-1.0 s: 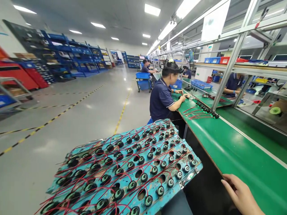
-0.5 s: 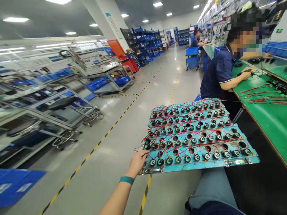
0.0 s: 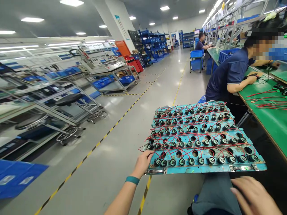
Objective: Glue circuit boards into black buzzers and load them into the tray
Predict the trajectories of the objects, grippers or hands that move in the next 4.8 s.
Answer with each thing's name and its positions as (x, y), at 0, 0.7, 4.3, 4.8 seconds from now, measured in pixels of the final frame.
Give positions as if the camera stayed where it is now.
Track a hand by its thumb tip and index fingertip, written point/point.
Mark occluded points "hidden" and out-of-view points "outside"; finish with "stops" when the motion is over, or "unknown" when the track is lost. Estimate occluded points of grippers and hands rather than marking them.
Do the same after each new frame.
left hand: (155, 152)/(154, 152) (152, 154)/(155, 154) (241, 131)/(239, 128) outside
right hand: (235, 193)/(231, 183) (150, 186)/(151, 169) outside outside

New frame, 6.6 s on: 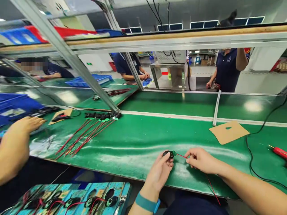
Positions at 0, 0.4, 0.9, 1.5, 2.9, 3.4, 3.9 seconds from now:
black buzzer with green circuit board and red wire: (168, 155) (175, 169) (172, 171) (170, 176) hidden hidden hidden
red hot glue gun: (280, 153) (280, 153) (280, 153) (280, 153) (280, 153) outside outside
left hand: (170, 153)/(167, 152) (176, 176)/(172, 173) (178, 177)/(173, 173) (171, 176)/(176, 179) unknown
right hand: (186, 161)/(184, 161) (187, 164)/(184, 167) (186, 166)/(187, 169) (181, 165)/(180, 169) unknown

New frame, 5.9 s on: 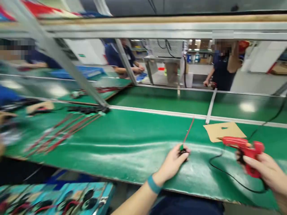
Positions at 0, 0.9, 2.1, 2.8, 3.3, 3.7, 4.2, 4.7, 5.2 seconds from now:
black buzzer with green circuit board and red wire: (183, 153) (178, 173) stops
red hot glue gun: (244, 148) (206, 173) (200, 172) stops
left hand: (190, 153)/(188, 149) (176, 162)/(184, 165) (178, 160)/(186, 165) stops
right hand: (239, 160)/(234, 158) (206, 182)/(203, 183) (200, 180)/(203, 185) (200, 180)/(201, 183) (200, 178)/(196, 177) (200, 178)/(195, 177) (199, 176)/(195, 176) (201, 180)/(198, 180) (200, 178)/(200, 183)

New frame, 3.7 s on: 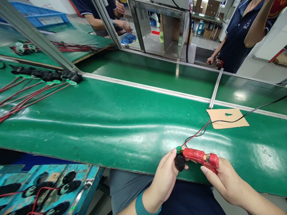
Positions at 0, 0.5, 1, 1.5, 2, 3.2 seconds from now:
red hot glue gun: (202, 158) (201, 157) (203, 162) (202, 160) (202, 161) (209, 153)
left hand: (178, 147)/(186, 153) (179, 148)/(187, 154) (178, 148)/(186, 152) (178, 149)/(186, 153) (178, 149)/(185, 153) (178, 145)/(185, 146)
right hand: (203, 169)/(197, 167) (203, 166)/(197, 165) (205, 171)/(202, 172) (203, 168)/(204, 174) (204, 170)/(204, 174) (210, 163)/(206, 162)

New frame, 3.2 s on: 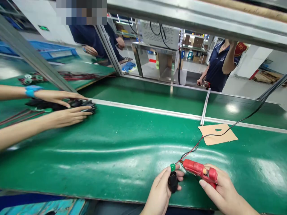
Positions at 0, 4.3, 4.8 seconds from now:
black buzzer with green circuit board and red wire: (173, 182) (164, 147) (164, 147)
red hot glue gun: (201, 171) (217, 144) (218, 144)
long translucent glue stick: hidden (167, 106) (185, 133)
left hand: (172, 165)/(180, 165) (163, 117)/(155, 116) unknown
right hand: (202, 181)/(199, 181) (216, 151)/(213, 149) (216, 149)/(216, 150)

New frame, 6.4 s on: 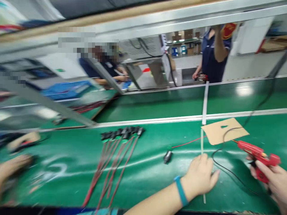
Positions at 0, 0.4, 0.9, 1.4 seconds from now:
red hot glue gun: (259, 156) (242, 140) (224, 122) (219, 122)
long translucent glue stick: (203, 162) (201, 158) (223, 166) (226, 172)
left hand: (214, 170)/(210, 165) (201, 149)/(203, 139) (226, 159)/(224, 168) (229, 160)/(230, 165)

